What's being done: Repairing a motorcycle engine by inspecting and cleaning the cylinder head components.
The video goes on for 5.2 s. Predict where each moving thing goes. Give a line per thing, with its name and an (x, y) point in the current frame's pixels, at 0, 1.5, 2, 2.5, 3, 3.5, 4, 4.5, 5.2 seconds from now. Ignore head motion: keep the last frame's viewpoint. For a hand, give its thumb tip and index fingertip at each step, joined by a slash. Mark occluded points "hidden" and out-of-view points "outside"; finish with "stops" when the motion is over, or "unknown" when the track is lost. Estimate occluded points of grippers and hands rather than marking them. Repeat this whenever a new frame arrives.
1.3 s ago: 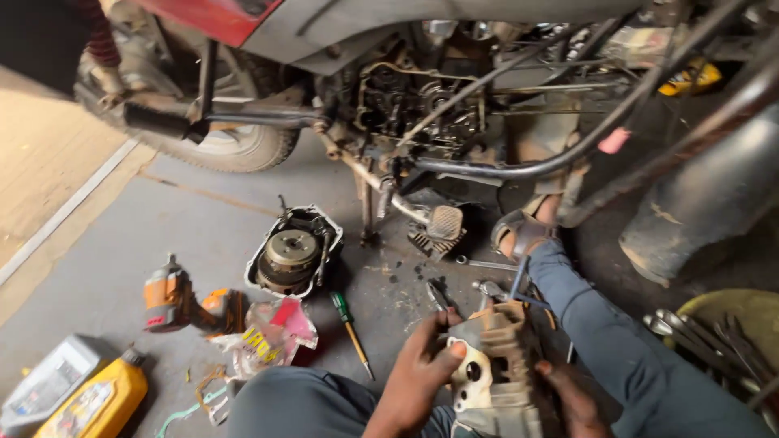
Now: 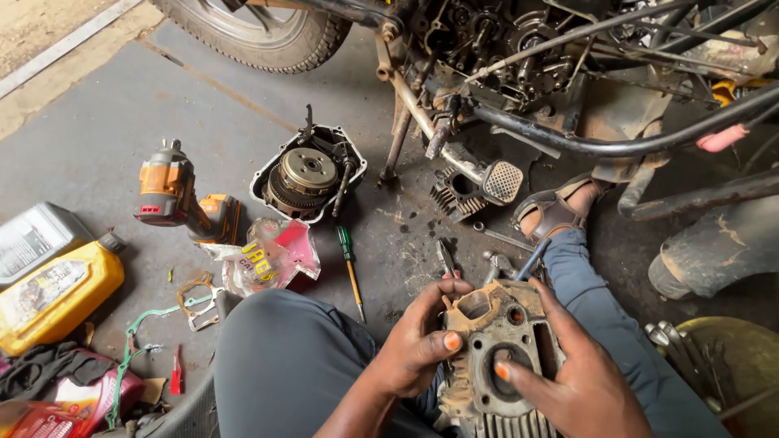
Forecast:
finned metal cylinder head with intake pipe: (499, 359) (465, 334) (465, 325) (465, 340) (461, 342) (466, 340) (470, 335) (462, 349) (471, 373)
steel engine valve: hidden hidden hidden (508, 353) (479, 348) (493, 341) (485, 339) (480, 356) (481, 387)
left hand: (454, 343)/(471, 291) (437, 325)/(432, 265) (422, 310)/(416, 250) (397, 313)/(420, 253) (413, 323)/(410, 254) (407, 312)/(422, 260) (413, 309)/(417, 260) (417, 323)/(416, 259) (439, 355)/(446, 275)
right hand: (502, 364)/(528, 283) (481, 354)/(486, 319) (561, 374)/(563, 338) (569, 400)/(554, 358) (499, 384)/(501, 360) (525, 392)/(529, 355) (502, 374)/(509, 345) (502, 385)/(505, 364) (497, 370)/(525, 295)

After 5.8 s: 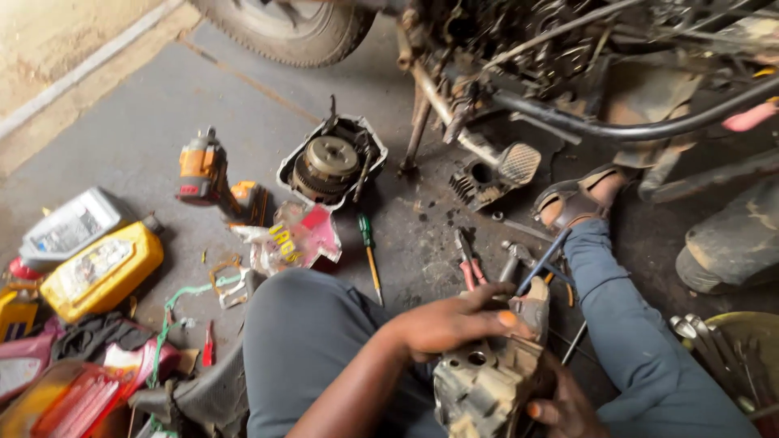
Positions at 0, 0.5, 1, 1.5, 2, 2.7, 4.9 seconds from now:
finned metal cylinder head with intake pipe: (489, 383) (503, 284) (460, 287) (457, 294) (453, 295) (446, 300) (473, 300)
left hand: (513, 336)/(503, 293) (461, 292)/(450, 236) (413, 265)/(413, 236) (414, 270)/(415, 244) (419, 279)/(420, 248) (413, 280)/(415, 253) (452, 303)/(444, 269)
right hand: (524, 402)/(504, 337) (523, 307)/(521, 288) (534, 327)/(550, 293) (536, 320)/(547, 287) (468, 325)/(474, 294) (456, 309)/(466, 285) (462, 353)/(478, 337)

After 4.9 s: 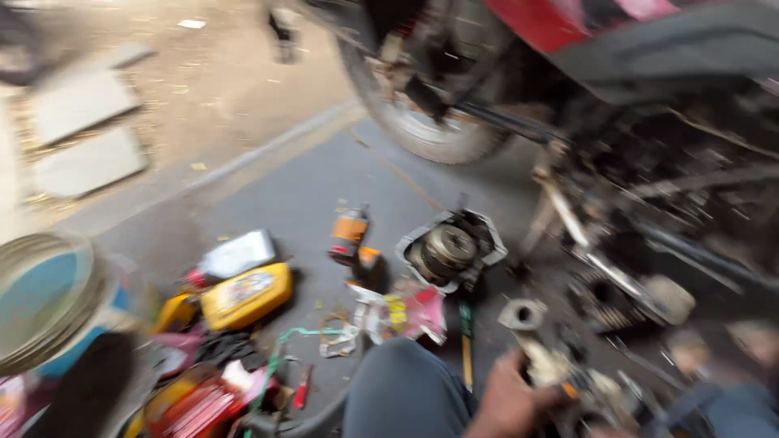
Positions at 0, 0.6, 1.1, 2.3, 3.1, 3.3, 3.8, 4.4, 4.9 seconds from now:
finned metal cylinder head with intake pipe: (584, 395) (565, 391) (553, 371) (570, 389) (563, 371) (570, 379) (580, 387) stops
steel engine valve: hidden hidden hidden hidden (588, 416) (585, 406) (587, 406) outside outside
left hand: (562, 391)/(554, 355) (545, 292)/(542, 304) (546, 295)/(547, 285) (537, 295)/(535, 285) (511, 273)/(505, 264) (517, 281)/(511, 270) (527, 284)/(520, 270) (528, 278)/(522, 263) (527, 277)/(521, 263)
right hand: outside (542, 434)/outside (542, 399)/(574, 407) (574, 412)/outside outside outside/(591, 425) outside/(587, 412) outside outside

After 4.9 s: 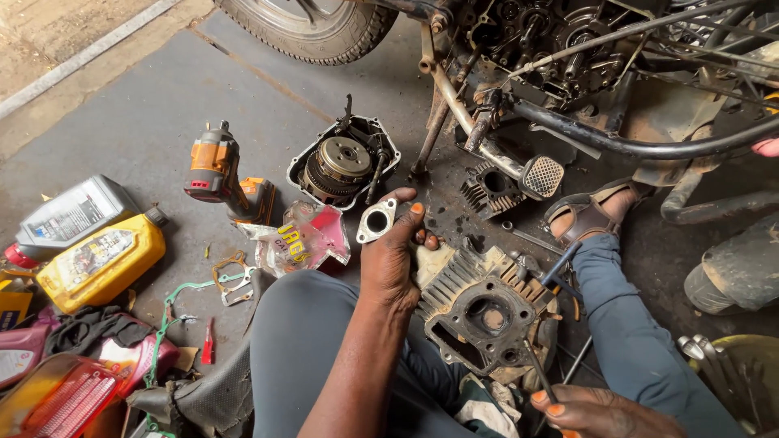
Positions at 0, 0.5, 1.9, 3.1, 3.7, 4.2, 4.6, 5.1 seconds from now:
finned metal cylinder head with intake pipe: (482, 309) (474, 307) (480, 312) (486, 313) (488, 318) (481, 320) (477, 318) (466, 311)
steel engine valve: (540, 371) (566, 378) (546, 403) (502, 330) (501, 331) (503, 342) (491, 332) (486, 330)
left hand: (419, 208)/(412, 192) (424, 212)/(413, 195) (426, 216)/(415, 200) (426, 216)/(419, 200) (435, 218)/(427, 198) (452, 225)/(442, 203) (462, 226)/(454, 207) (443, 224)/(435, 200)
right hand: outside/(560, 405) (571, 422)/(533, 412) (574, 396)/(520, 376) (514, 361)/(506, 327) (514, 361)/(505, 325) (508, 374)/(497, 340) (502, 376)/(493, 340) (496, 354)/(491, 308)

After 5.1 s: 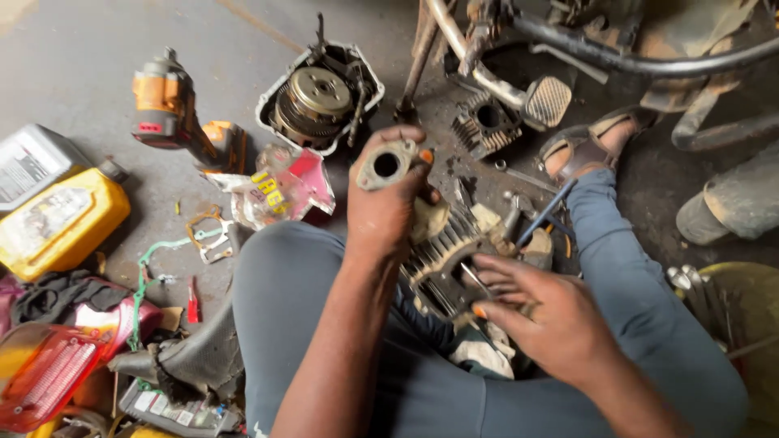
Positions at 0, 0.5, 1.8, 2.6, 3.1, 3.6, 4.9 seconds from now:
finned metal cylinder head with intake pipe: (455, 262) (481, 267) (517, 248) (503, 236) (484, 234) (483, 241) (488, 222)
steel engine valve: (476, 280) (507, 277) (542, 262) (523, 244) (505, 248) (506, 247) (516, 240)
left hand: (429, 165)/(420, 138) (445, 171)/(431, 156) (489, 194)/(499, 193) (419, 171)/(451, 168) (401, 167)/(431, 167) (402, 179)/(429, 171) (433, 195)/(443, 180)
right hand: (487, 304)/(481, 256) (542, 264)/(506, 217) (566, 264)/(550, 188) (573, 318)/(700, 93) (534, 320)/(551, 258) (517, 280)/(539, 249) (515, 258)/(534, 247)

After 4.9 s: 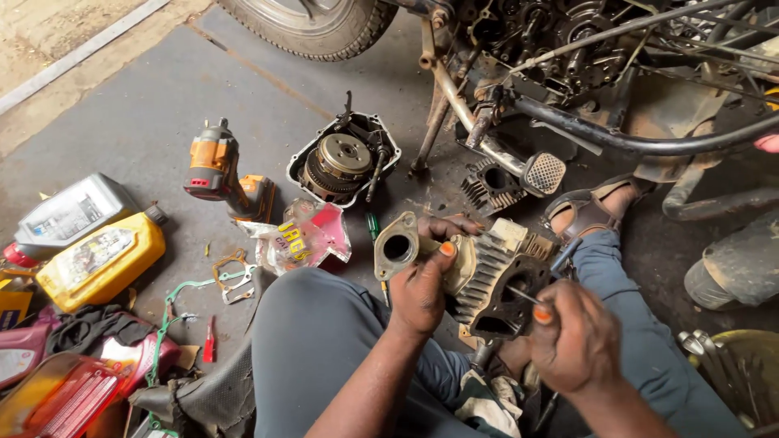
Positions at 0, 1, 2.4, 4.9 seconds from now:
finned metal cylinder head with intake pipe: (499, 280) (496, 302) (473, 273) (521, 309)
dirty white and green rag: (489, 403) (489, 403) (592, 313) hidden
left hand: (449, 254)/(458, 240) (435, 235)/(460, 232) (394, 231)/(419, 223) (433, 230)/(452, 246)
right hand: (525, 314)/(544, 305) (522, 321)/(534, 252) outside/(502, 406) unknown

